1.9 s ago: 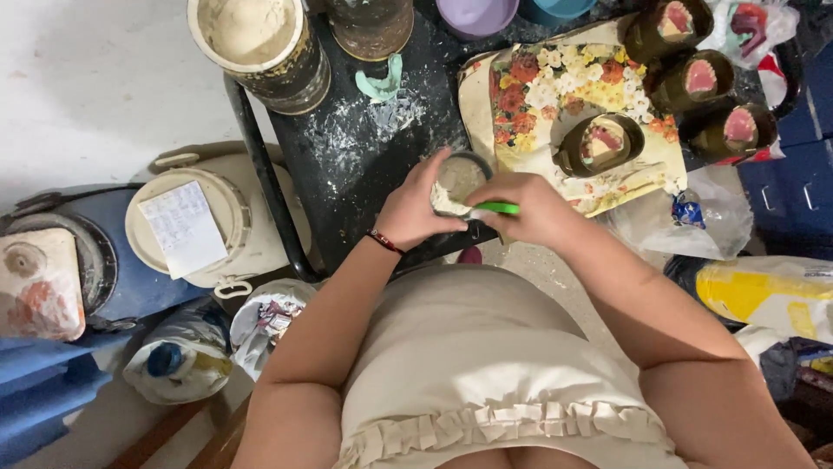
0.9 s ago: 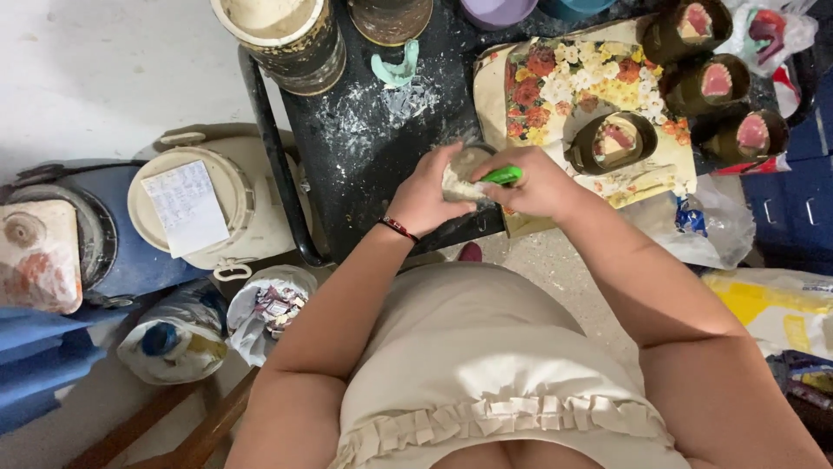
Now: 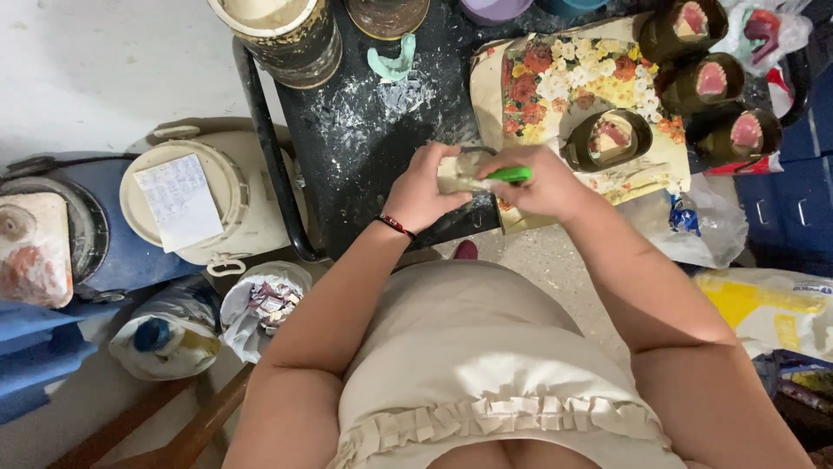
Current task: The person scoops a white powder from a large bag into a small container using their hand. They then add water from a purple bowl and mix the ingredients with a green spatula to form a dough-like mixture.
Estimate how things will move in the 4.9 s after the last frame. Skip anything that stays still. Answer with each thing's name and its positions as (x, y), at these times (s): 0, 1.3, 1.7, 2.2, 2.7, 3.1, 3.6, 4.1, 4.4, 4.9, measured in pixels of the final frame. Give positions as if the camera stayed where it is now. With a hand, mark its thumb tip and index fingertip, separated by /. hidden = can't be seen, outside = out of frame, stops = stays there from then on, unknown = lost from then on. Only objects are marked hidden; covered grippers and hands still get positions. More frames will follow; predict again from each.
green spatula: (502, 176) (493, 195) (493, 195) (493, 195) (493, 195) (493, 195) (493, 195) (495, 196) (494, 179) (502, 160)
purple bowl: (495, 3) (515, 7) (535, 114) (529, 131) (528, 134) (524, 51) outside outside stops
left hand: (470, 199)/(457, 151) (426, 254)/(401, 194) (450, 248)/(428, 189) (449, 253)/(431, 195) (450, 255)/(433, 198) (438, 256)/(424, 200) (408, 254)/(389, 205) (473, 215)/(449, 132) stops
right hand: (492, 180)/(479, 174) (516, 62)/(534, 52) (548, 161)/(559, 148) (549, 181)/(559, 161) (551, 182)/(560, 163) (534, 101)/(555, 93) (494, 36)/(518, 29) (491, 203)/(475, 186) (487, 186)/(478, 172) (493, 170)/(473, 163)

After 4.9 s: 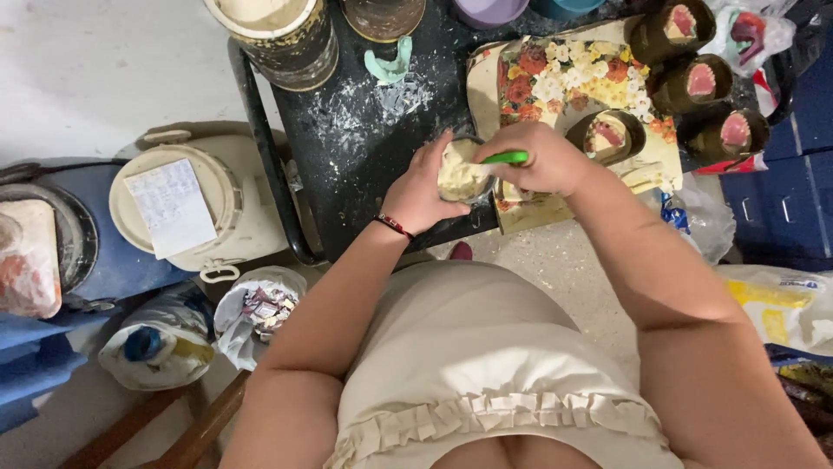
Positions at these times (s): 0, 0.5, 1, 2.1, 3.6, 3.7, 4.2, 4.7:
green spatula: (500, 159) (501, 153) (500, 159) (504, 183) stops
purple bowl: (491, 4) (491, 4) (491, 4) (491, 4) (524, 130) (523, 132) (522, 134) (507, 14)
left hand: (468, 210)/(447, 131) (469, 207)/(450, 130) (465, 192)/(455, 139) (469, 208)/(451, 127) (449, 251)/(424, 185) (448, 252)/(423, 186) (446, 253)/(422, 187) (430, 252)/(405, 188)
right hand: (491, 168)/(471, 162) (491, 163)/(477, 156) (492, 168)/(475, 160) (504, 184)/(484, 172) (544, 180)/(551, 158) (544, 180)/(550, 159) (544, 180)/(552, 162) (511, 67)/(527, 61)

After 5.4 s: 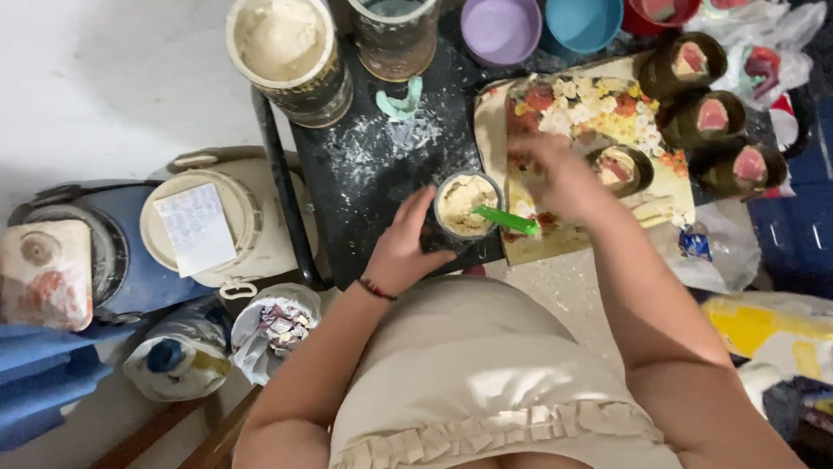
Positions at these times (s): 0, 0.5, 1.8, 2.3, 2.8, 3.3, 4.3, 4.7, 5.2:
green spatula: (504, 219) (503, 213) (494, 217) (487, 214) (486, 207) (482, 207) (494, 190) (496, 218) (496, 218)
purple bowl: (501, 27) (501, 27) (501, 27) (501, 27) (501, 27) (501, 27) (501, 27) (501, 27) (509, 43)
left hand: (455, 254)/(433, 184) (478, 241)/(457, 164) (480, 238)/(457, 165) (479, 237)/(458, 167) (480, 234)/(458, 164) (479, 239)/(459, 166) (475, 236)/(458, 166) (474, 255)/(443, 166) (415, 277)/(393, 226)
right hand: (515, 189)/(498, 144) (491, 222)/(482, 206) (485, 223)/(476, 213) (477, 224)/(470, 213) (475, 216)/(464, 207) (467, 213)/(456, 205) (481, 196)/(470, 189) (519, 102)/(516, 62) (509, 94)/(520, 86)

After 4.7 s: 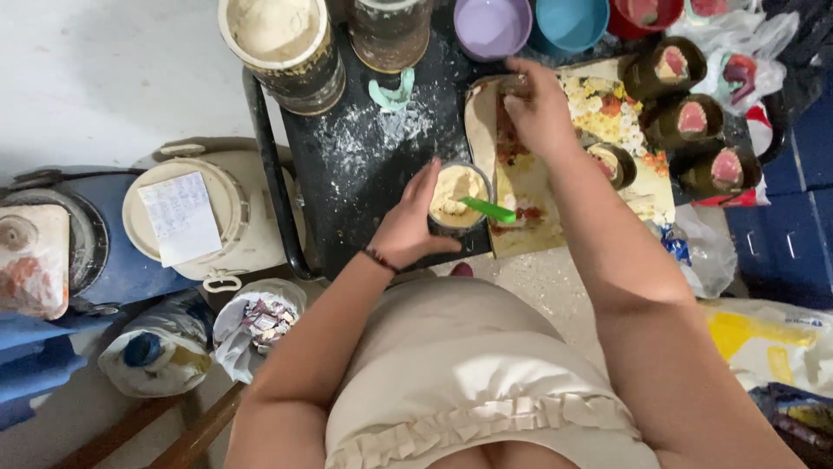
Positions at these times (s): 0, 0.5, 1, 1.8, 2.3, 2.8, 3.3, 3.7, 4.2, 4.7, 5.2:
green spatula: (485, 208) (485, 208) (485, 208) (485, 208) (485, 208) (485, 208) (485, 208) (485, 224) (497, 227) (507, 187) (503, 175)
purple bowl: (492, 23) (505, 39) (522, 151) (515, 164) (514, 164) (509, 66) (496, 32) stops
left hand: (466, 248)/(437, 159) (406, 269)/(386, 218) (439, 267)/(422, 212) (441, 265)/(426, 208) (440, 267)/(426, 212) (429, 268)/(413, 213) (412, 263)/(393, 210) (465, 244)/(445, 159) (469, 237)/(450, 163) (467, 235)/(449, 162) (466, 242)/(447, 160)
right hand: (513, 100)/(511, 61) (504, 92)/(514, 85) (533, 199)/(537, 181) (530, 211)/(535, 192) (532, 207)/(536, 191) (513, 114)/(527, 107) (494, 80)/(522, 72) (480, 231)/(465, 209) (479, 233)/(473, 221) (493, 195)/(484, 190) (490, 189)/(488, 166)

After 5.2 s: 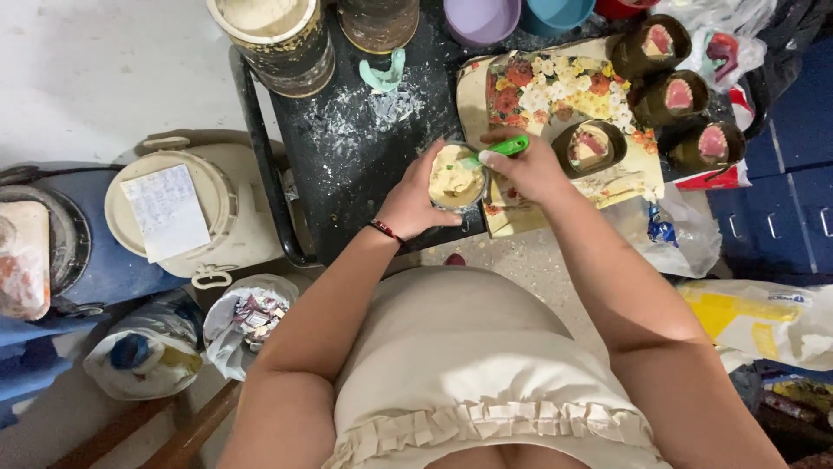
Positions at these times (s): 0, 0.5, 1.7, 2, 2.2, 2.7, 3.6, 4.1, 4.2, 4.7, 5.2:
small grey mixing cup: (457, 177) (472, 179) (478, 150) (482, 158) (482, 149) (512, 145) (540, 147) (543, 150) (542, 145) (550, 144) (554, 139)
green spatula: (497, 151) (492, 165) (517, 136) (507, 135) (521, 138) (556, 144) (581, 135) (594, 130) (596, 129) (606, 124) hidden
left hand: (462, 220)/(440, 138) (432, 171)/(456, 136) (440, 128)/(457, 108) (445, 137)/(463, 122) (448, 129)/(465, 117) (473, 127)/(497, 117) (501, 128)/(521, 117) (508, 133)/(525, 122) (504, 127)/(523, 117) (513, 124)/(531, 116) (520, 118)/(534, 111)
right hand: (484, 166)/(482, 144) (519, 155)/(510, 162) (533, 132)/(549, 141) (526, 127)/(539, 137) (538, 157)/(537, 171) (587, 146)/(585, 164) (605, 142)/(611, 158) (603, 128)/(621, 145) (621, 155)/(630, 170) (620, 120)/(635, 131) (610, 134)/(626, 147)

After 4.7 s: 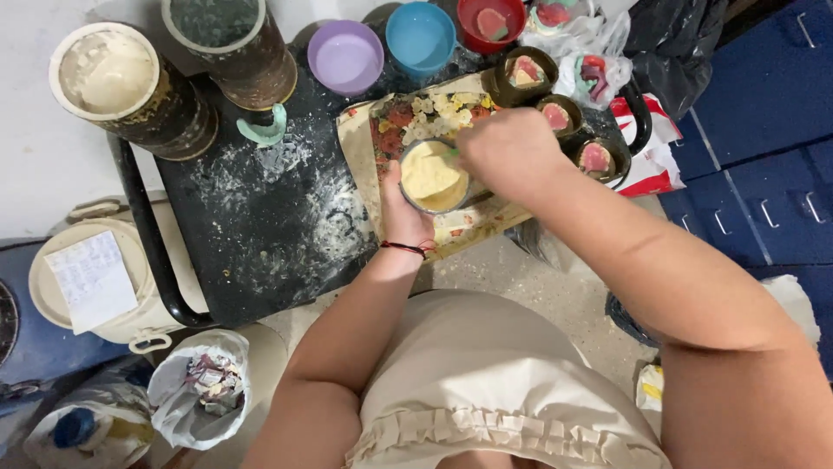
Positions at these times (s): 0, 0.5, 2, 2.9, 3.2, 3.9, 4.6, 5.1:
small grey mixing cup: (435, 176) (434, 171) (441, 175) (456, 177) (439, 172) (455, 175) (479, 184) (464, 174)
green spatula: (453, 156) hidden hidden (497, 175) (536, 178) (527, 160) (484, 150) (480, 161)
left hand: (393, 161)/(417, 151) (395, 155)/(416, 146) (401, 153)/(423, 147) (411, 154)/(446, 150) (393, 154)/(425, 146) (404, 161)/(435, 160) (444, 162)/(464, 148) (433, 162)/(440, 141)
right hand: (471, 150)/(484, 160) (469, 164)/(485, 175) (502, 168)/(510, 185) (510, 186)/(498, 176) (569, 177)/(554, 172) (557, 168)/(558, 154) (497, 127)/(511, 132) (501, 168)/(517, 176)

